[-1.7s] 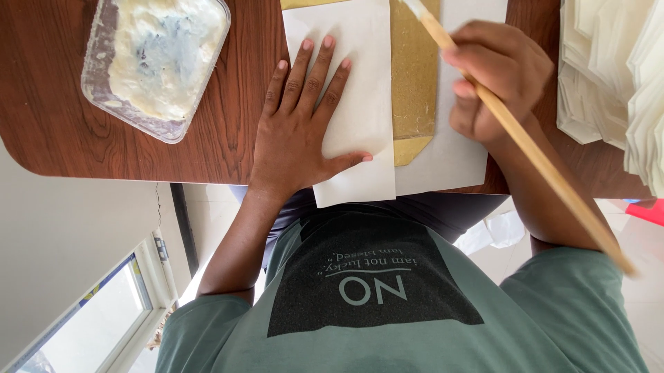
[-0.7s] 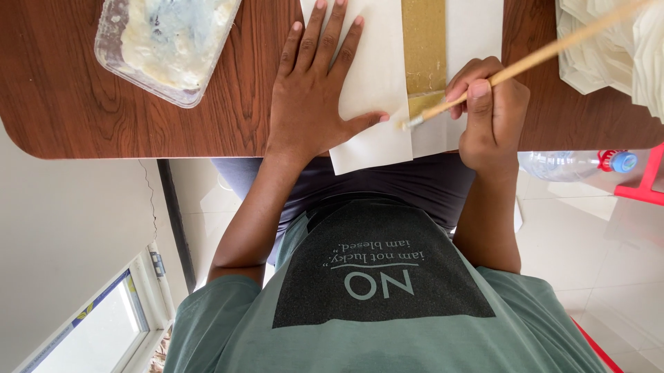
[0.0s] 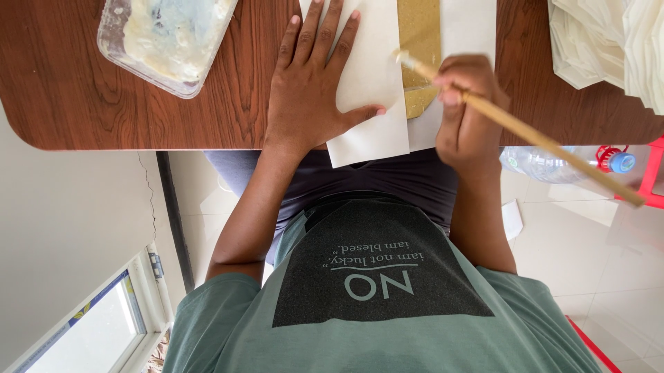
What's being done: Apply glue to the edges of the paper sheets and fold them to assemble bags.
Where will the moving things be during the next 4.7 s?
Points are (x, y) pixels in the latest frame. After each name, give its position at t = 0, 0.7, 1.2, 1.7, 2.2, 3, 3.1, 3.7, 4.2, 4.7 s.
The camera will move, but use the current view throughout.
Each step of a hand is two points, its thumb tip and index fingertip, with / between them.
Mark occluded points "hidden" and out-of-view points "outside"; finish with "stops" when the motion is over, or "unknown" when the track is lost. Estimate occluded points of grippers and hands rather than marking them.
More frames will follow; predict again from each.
wooden glue brush: (514, 124) (518, 25) (508, 140) (524, 137) (524, 84) (519, 79) (520, 83) (515, 79) (506, 60) outside
clear plastic glue tub: (167, 23) (167, 23) (167, 23) (167, 23) (167, 23) (167, 23) (167, 23) (167, 23) (167, 23) (207, 40)
white paper sheet: (384, 62) (381, 58) (380, 53) (383, 61) (384, 64) (384, 65) (385, 66) (386, 66) (367, 47) (367, 47)
left hand: (389, 107)/(355, 12) (388, 109)/(355, 11) (387, 110)/(353, 9) (388, 110)/(354, 13) (388, 111)/(355, 13) (387, 110)/(354, 15) (387, 110)/(354, 15) (388, 101)/(354, 18) (259, 81)/(233, 50) (246, 87)/(127, 36)
right hand: (450, 87)/(439, 82) (445, 32)/(435, 42) (452, 110)/(439, 99) (443, 109)/(429, 104) (444, 88)/(430, 97) (428, 99)/(427, 105) (425, 101)/(423, 109) (480, 84)/(455, 97) (500, 61)/(460, 77) outside

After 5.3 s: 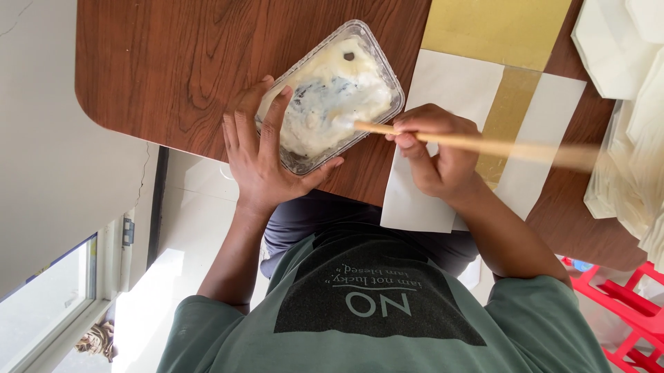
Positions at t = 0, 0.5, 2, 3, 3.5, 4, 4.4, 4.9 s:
wooden glue brush: (472, 144) (488, 156) outside (572, 325) (572, 302) (564, 312) (535, 299) (553, 231)
clear plastic glue tub: (327, 98) (328, 96) (308, 84) stops
white paper sheet: (472, 119) (472, 119) (472, 119) (475, 166) (472, 168) stops
left hand: (345, 155)/(286, 92) (346, 154)/(287, 91) (427, 222)/(431, 192) (459, 194)/(475, 154) (459, 195)/(473, 154) (458, 193)/(475, 153) (459, 195)/(474, 152) (459, 199)/(473, 152)
right hand: (403, 134)/(402, 125) (408, 125)/(411, 118) outside/(649, 221) (517, 280)/(509, 267) (530, 253)/(521, 244) (515, 276)/(504, 266) (503, 262)/(495, 252) (512, 240)/(503, 243)

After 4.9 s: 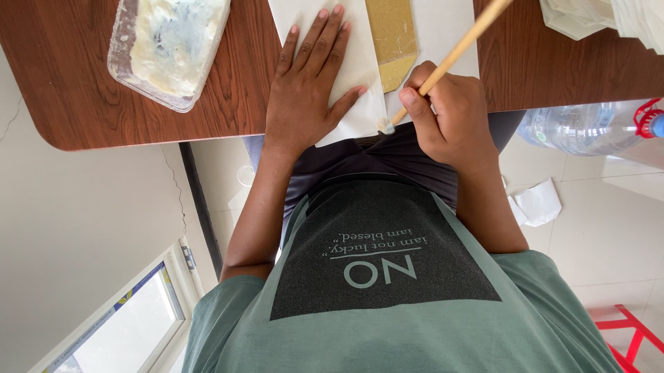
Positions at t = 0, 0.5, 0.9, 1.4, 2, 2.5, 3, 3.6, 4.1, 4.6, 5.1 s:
wooden glue brush: (451, 59) (462, 61) (450, 52) (516, 134) (502, 141) (511, 75) (333, 46) (178, 23) (171, 15) stops
white paper sheet: (363, 46) (363, 45) (362, 47) (363, 48) (364, 49) (357, 21) (357, 21) (357, 21) (357, 21) (355, 17) (353, 16)
left hand: (367, 84)/(347, 25) (367, 84)/(347, 24) (367, 85)/(345, 24) (366, 82)/(345, 24) (365, 82)/(344, 24) (307, 72)/(323, 24) (223, 103)/(226, 89) (113, 78)/(124, 74) (249, 81)/(241, 62) (332, 32)/outside (328, 29)/outside
right hand: (408, 90)/(416, 103) (399, 95)/(406, 107) (416, 65)/(417, 83) (427, 112)/(435, 122) (417, 114)/(424, 122) (470, 79)/(442, 78) (279, 52)/(280, 54) (213, 20)/outside outside (434, 3)/outside outside

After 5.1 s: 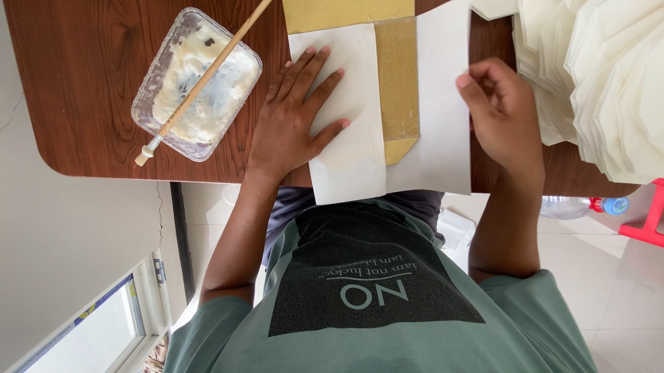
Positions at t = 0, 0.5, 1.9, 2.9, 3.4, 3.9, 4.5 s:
white paper sheet: (371, 106) (357, 110) stops
left hand: (350, 116)/(342, 71) (350, 115)/(342, 70) (351, 113)/(343, 69) (352, 112)/(343, 68) (351, 110)/(344, 66) (353, 114)/(349, 57) (360, 100)/(351, 47)
right hand: (461, 76)/(464, 88) (378, 78)/(397, 88) (374, 72)/(393, 89) (368, 75)/(394, 90) (384, 64)/(393, 74) (374, 80)/(379, 47) (380, 80)/(365, 48)

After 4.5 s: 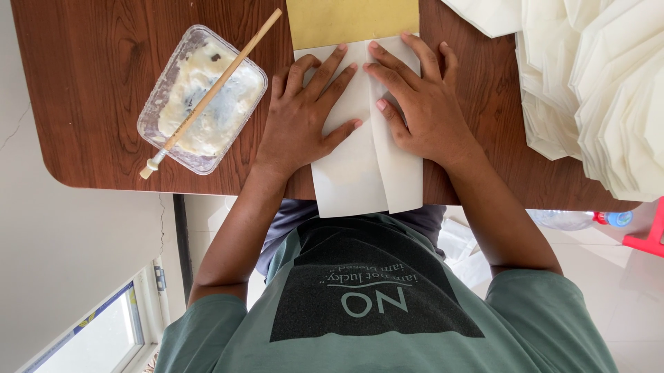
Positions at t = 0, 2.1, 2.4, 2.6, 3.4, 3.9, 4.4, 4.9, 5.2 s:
white paper sheet: (363, 126) (370, 137) (368, 131) (363, 131) (348, 129) (345, 133) (351, 139) (351, 148) (347, 142)
yellow cardboard template: (353, 23) hidden hidden hidden hidden hidden (349, 185) (346, 188) (345, 190)
left hand: (362, 117)/(354, 66) (369, 131)/(357, 96) (369, 220)/(377, 156) (363, 212)/(362, 171) (302, 193)/(324, 165) (299, 194)/(322, 151) (342, 194)/(333, 150) (331, 238)/(332, 202) (315, 196)/(334, 184)
right hand: (382, 98)/(368, 67) (408, 221)/(404, 194) (424, 174)/(420, 154) (431, 167)/(425, 154) (429, 166)/(423, 159) (397, 169)/(397, 158) (389, 165)/(398, 171) (395, 195)/(391, 188) (385, 190)/(385, 183)

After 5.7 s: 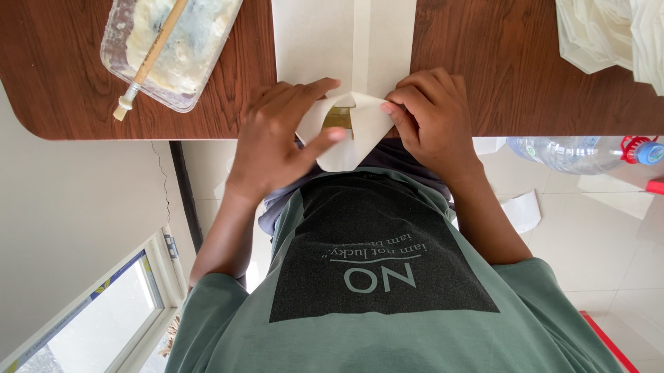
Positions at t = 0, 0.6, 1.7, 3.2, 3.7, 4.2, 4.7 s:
white paper sheet: (344, 62) (341, 54) (341, 42) (347, 44) (346, 45) (348, 53) (348, 55)
yellow cardboard template: (339, 119) (342, 105) (347, 95) stops
left hand: (333, 124)/(336, 87) (320, 74)/(316, 77) (341, 36)/(325, 46) (344, 72)/(342, 35) (340, 68)/(329, 32) (328, 76)/(313, 76) (321, 78)/(306, 77)
right hand: (386, 99)/(391, 105) (365, 72)/(377, 75) (355, 39)/(359, 47) (360, 35)/(365, 40) (379, 79)/(386, 59) (370, 67)/(381, 64) (389, 67)/(380, 68)

